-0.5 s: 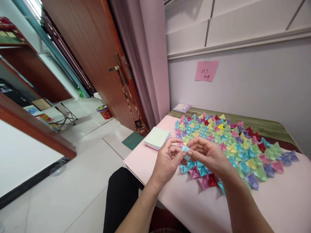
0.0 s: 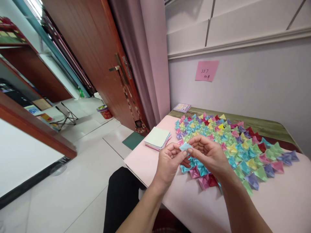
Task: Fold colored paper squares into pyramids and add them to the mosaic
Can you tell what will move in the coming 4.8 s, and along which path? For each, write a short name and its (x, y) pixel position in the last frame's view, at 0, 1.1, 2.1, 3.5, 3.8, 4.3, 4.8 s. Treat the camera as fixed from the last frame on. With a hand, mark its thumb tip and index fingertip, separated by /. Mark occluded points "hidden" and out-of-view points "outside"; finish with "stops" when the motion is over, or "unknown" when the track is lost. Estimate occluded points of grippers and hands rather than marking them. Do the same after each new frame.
left hand: (190, 152)/(185, 153) (192, 153)/(190, 155) (192, 153)/(186, 152) (186, 151)/(185, 144) (186, 151)/(183, 146) (184, 153)/(184, 148) (173, 146)/(176, 146)
right hand: (188, 149)/(189, 145) (192, 156)/(193, 150) (189, 152)/(185, 145) (189, 145)/(186, 148) (186, 146)/(184, 148) (184, 149)/(185, 149) (187, 146)/(182, 148)

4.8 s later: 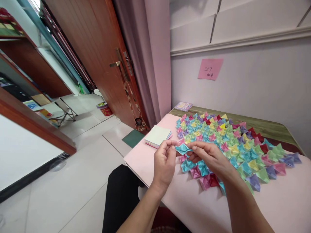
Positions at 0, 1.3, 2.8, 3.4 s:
left hand: (175, 145)/(178, 145) (181, 151)/(182, 146) (176, 154)/(181, 152) (179, 151)/(180, 151)
right hand: (190, 146)/(184, 148) (187, 152)/(185, 152) (189, 156)/(184, 158) (184, 157)/(180, 157)

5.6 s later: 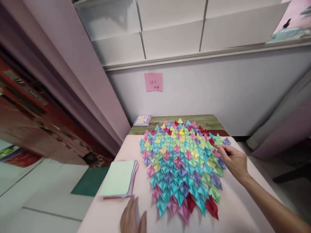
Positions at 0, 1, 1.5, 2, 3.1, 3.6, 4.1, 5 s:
pale green paper square: (118, 178) (118, 178) (122, 178) (120, 178) (167, 221) outside outside (176, 210)
left hand: (143, 213)/(139, 199) (134, 214)/(133, 210) (133, 191)/(127, 186) (124, 188)/(126, 187) outside outside/(154, 217) outside (182, 228)/(177, 214)
right hand: (217, 147)/(217, 148) (235, 185)/(233, 182) unknown

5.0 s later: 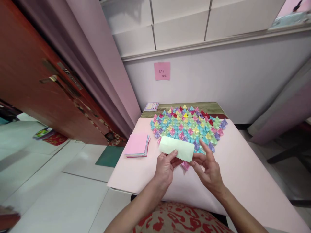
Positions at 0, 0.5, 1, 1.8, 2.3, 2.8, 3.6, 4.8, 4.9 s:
pale green paper square: (177, 149) (181, 152) (183, 152) (188, 157) (187, 155) (179, 153) (183, 159) (189, 164) (188, 163)
left hand: (180, 151)/(177, 150) (184, 153)/(181, 149) (189, 158)/(188, 155) (181, 152)/(183, 156) (186, 159)/(184, 156) (185, 159)/(184, 157) (187, 161)/(187, 158) (194, 168)/(193, 170) (194, 168)/(193, 169)
right hand: (193, 161)/(199, 142) (192, 161)/(189, 160) (191, 155)/(193, 148) (190, 160)/(191, 162) (192, 164)/(195, 151) (188, 165)/(186, 156) (187, 168)/(187, 164) (192, 165)/(192, 163) (192, 164)/(190, 161)

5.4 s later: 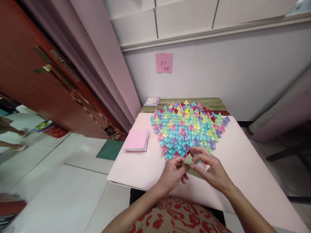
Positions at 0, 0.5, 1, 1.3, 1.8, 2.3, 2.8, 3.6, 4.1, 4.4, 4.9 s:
pale green paper square: (190, 161) (189, 160) (189, 160) (186, 158) (188, 159) (185, 153) (186, 154) (186, 151) (186, 154) (187, 155) (182, 161)
left hand: (193, 165)/(191, 167) (192, 164)/(190, 165) (194, 167)/(192, 165) (186, 160)/(184, 158) (184, 168)/(188, 163) (191, 160)/(195, 162) (188, 157)/(188, 157) (183, 152)/(186, 149) (188, 159)/(182, 147) (186, 161)/(186, 154) (186, 161)/(187, 162)
right hand: (192, 165)/(193, 165) (190, 166)/(189, 161) (191, 165)/(191, 167) (190, 175)/(187, 166) (187, 167)/(183, 167) (190, 156)/(189, 156) (194, 156)/(195, 146) (189, 165)/(186, 163) (191, 160)/(190, 153) (191, 161)/(190, 153) (190, 162)/(188, 160)

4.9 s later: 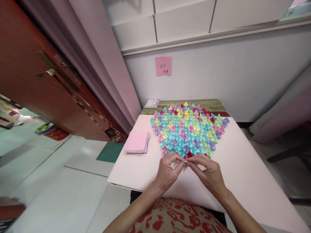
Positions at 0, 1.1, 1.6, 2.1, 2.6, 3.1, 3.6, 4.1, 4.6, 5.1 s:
pale green paper square: (182, 162) (184, 152) (183, 155) (187, 155) (184, 155) (185, 156) (183, 154) (186, 152) (184, 155) (184, 155)
left hand: (186, 162)/(187, 163) (185, 156)/(181, 152) (181, 155)/(183, 153) (188, 163)/(190, 164) (189, 159)/(189, 160) (189, 159)/(189, 162) (189, 158)/(188, 159) (186, 157)/(187, 160) (185, 156)/(183, 154) (188, 157)/(183, 158)
right hand: (190, 163)/(187, 161) (191, 158)/(188, 156) (184, 162)/(182, 159) (187, 159)/(186, 159) (188, 156)/(188, 153) (188, 156)/(186, 155) (189, 158)/(185, 155) (187, 157)/(186, 151) (188, 158)/(187, 159) (189, 157)/(187, 153)

